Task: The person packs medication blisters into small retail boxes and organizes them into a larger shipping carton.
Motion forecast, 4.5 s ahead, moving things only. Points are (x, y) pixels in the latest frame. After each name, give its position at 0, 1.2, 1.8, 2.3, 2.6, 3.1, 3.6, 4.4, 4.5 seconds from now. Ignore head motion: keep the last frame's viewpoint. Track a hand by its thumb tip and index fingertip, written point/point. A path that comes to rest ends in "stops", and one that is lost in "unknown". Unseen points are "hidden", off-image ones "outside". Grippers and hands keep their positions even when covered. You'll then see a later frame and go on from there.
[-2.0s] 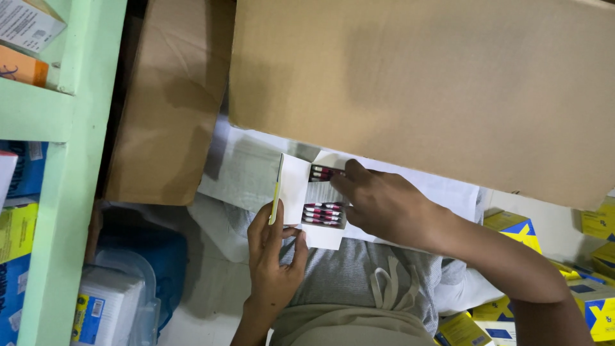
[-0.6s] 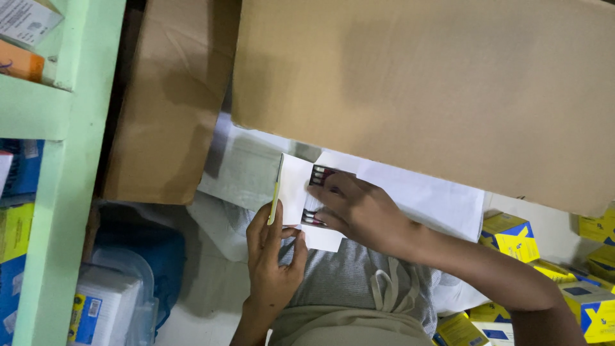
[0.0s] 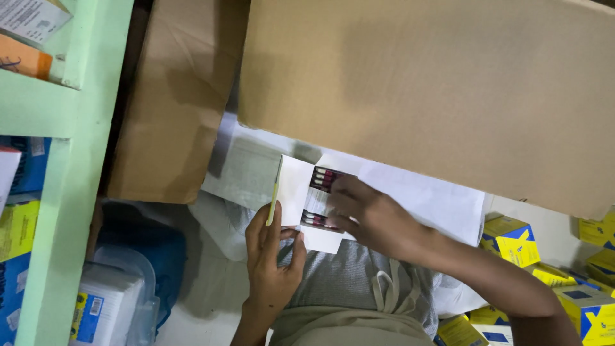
left hand: (300, 236)/(277, 204) (322, 206)/(324, 186) (309, 226)/(331, 221) (333, 238)/(329, 228) (328, 230)/(322, 208) (322, 227)/(325, 213) (321, 227)/(323, 214) (328, 231)/(327, 214) (323, 232)/(324, 217)
right hand: (333, 223)/(330, 205) (342, 196)/(334, 184) (359, 196)/(345, 176) (342, 204)/(341, 177) (343, 197)/(341, 177) (336, 199)/(330, 177) (337, 198)/(332, 180) (350, 197)/(339, 184) (350, 195)/(342, 182)

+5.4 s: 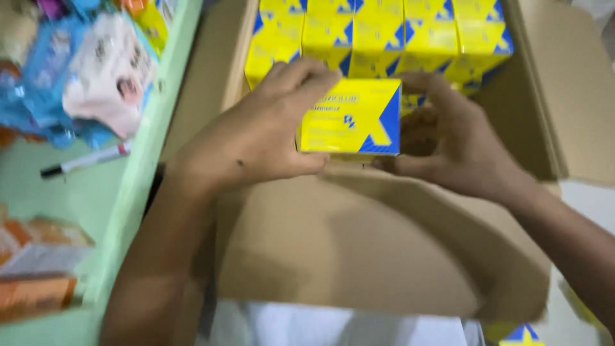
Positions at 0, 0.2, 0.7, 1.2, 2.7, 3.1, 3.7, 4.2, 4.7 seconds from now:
yellow and blue amoxicillin box: (350, 117) (334, 92) (305, 107) (286, 103) (297, 97) (296, 82) (280, 82) (272, 89) (272, 89)
left hand: (320, 159)/(331, 74) (304, 131)/(320, 63) (282, 135)/(295, 86) (258, 116)/(278, 85) (302, 134)/(292, 68) (318, 79)/(294, 40) (303, 78)/(287, 49) (336, 48)/(329, 32) (348, 44)/(343, 21)
right hand: (382, 170)/(390, 92) (359, 138)/(368, 79) (332, 146)/(334, 99) (307, 136)/(312, 93) (311, 128)/(316, 88) (319, 110)/(310, 82) (323, 109)/(312, 90) (385, 64)/(382, 35) (394, 79)/(391, 50)

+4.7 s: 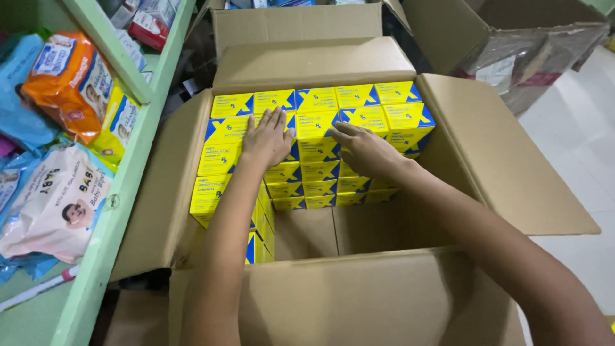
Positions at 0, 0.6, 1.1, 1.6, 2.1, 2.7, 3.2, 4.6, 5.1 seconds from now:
yellow and blue amoxicillin box: hidden hidden (472, 301) (472, 301) (480, 308) outside outside outside outside
yellow and blue amoxicillin box: hidden hidden (456, 264) (456, 264) (458, 254) (491, 288) (478, 305) (491, 342) (491, 342)
yellow and blue amoxicillin box: hidden (488, 273) (488, 273) (488, 273) (494, 277) (537, 313) (528, 330) outside outside
left hand: (291, 129)/(283, 109) (386, 253)/(382, 213) outside (461, 291)/(442, 250) (472, 270)/(446, 231) (511, 320)/(491, 283) (509, 337)/(487, 298) outside outside
right hand: (341, 156)/(331, 130) (580, 329)/(567, 295) outside outside outside outside outside outside outside

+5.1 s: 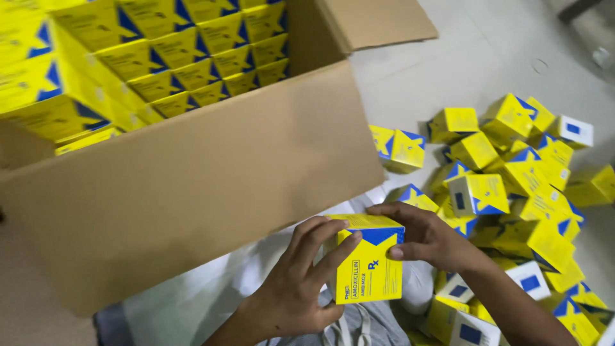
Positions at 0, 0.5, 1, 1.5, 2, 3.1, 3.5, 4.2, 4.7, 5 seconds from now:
yellow and blue amoxicillin box: (366, 259) (280, 289) (201, 309) (220, 318) (209, 291) (242, 308) (237, 291) (241, 292) (233, 292) (239, 287)
folded white paper leaflet: hidden hidden hidden hidden hidden (303, 292) (320, 255) (277, 317) (282, 317) (300, 297)
left hand: (340, 302)/(352, 234) (287, 304)/(265, 225) (227, 319)/(199, 260) (237, 345)/(218, 267) (222, 303)/(180, 274) outside (242, 339)/(230, 334) (242, 310)/(257, 290) (227, 305)/(232, 279) (236, 294)/(232, 270)
right hand: (392, 254)/(371, 211) (337, 273)/(326, 217) (302, 272)/(286, 216) (306, 305)/(282, 249) (296, 284)/(282, 230) (336, 289)/(335, 280) (344, 256)/(344, 257) (290, 318)/(264, 284) (291, 344)/(258, 295) (308, 315)/(300, 298)

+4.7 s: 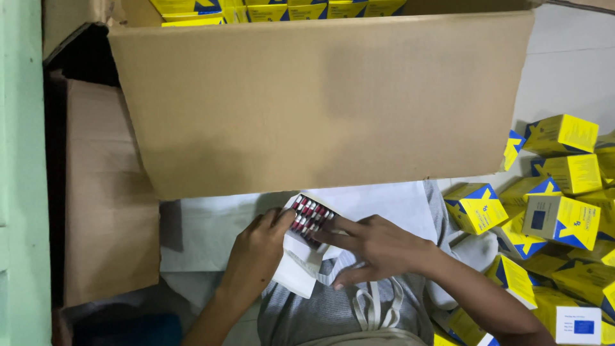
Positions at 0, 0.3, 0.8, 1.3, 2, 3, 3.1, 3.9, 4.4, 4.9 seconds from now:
yellow and blue amoxicillin box: (311, 223) (316, 221) (324, 224) (319, 223) (307, 219) (323, 218) stops
folded white paper leaflet: (336, 264) (353, 253) (353, 241) (341, 256) (320, 245) (337, 225) (340, 224) (341, 225) (335, 224) (335, 228)
left hand: (278, 234)/(289, 212) (288, 227)/(290, 203) (306, 244)/(300, 209) (310, 255)/(301, 214) (312, 254)/(302, 223) (315, 252)/(308, 240) (315, 252)/(309, 241) (312, 253)/(312, 235) (312, 257)/(326, 231) (305, 259)/(325, 223)
right hand: (339, 291)/(317, 235) (357, 272)/(351, 253) (368, 251)/(355, 240) (349, 260)/(333, 255) (319, 245)/(311, 230) (342, 261)/(330, 232) (343, 256)/(334, 226) (342, 253)/(343, 224) (339, 254)/(341, 227) (336, 258)/(337, 229)

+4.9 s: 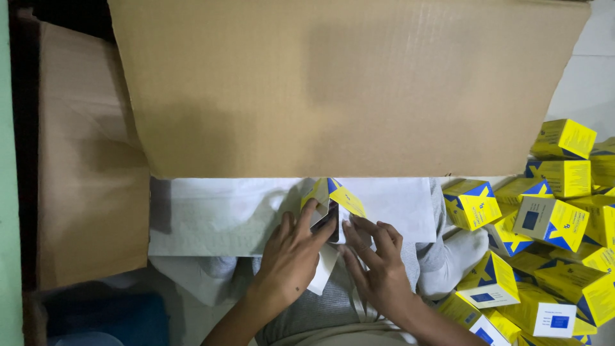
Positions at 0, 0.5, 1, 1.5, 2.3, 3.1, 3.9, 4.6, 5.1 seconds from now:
yellow and blue amoxicillin box: (332, 210) (335, 206) (335, 206) (339, 205) (335, 205) (343, 211) (347, 215) stops
folded white paper leaflet: (344, 223) (350, 213) (349, 217) (348, 222) (343, 217) (348, 209) hidden hidden hidden
left hand: (309, 252)/(332, 216) (329, 243)/(327, 209) (329, 239)/(326, 216) (328, 242)/(321, 210) (329, 243)/(320, 212) (335, 255)/(326, 205) (338, 214)/(337, 191) (347, 203)/(346, 186) (347, 196)/(344, 188)
right hand: (343, 253)/(347, 224) (353, 230)/(355, 206) (357, 226)/(356, 199) (365, 225)/(363, 204) (358, 210)/(358, 192) (375, 214)/(368, 198) (364, 216)/(362, 201) (365, 223)/(366, 204) (366, 221)/(376, 212)

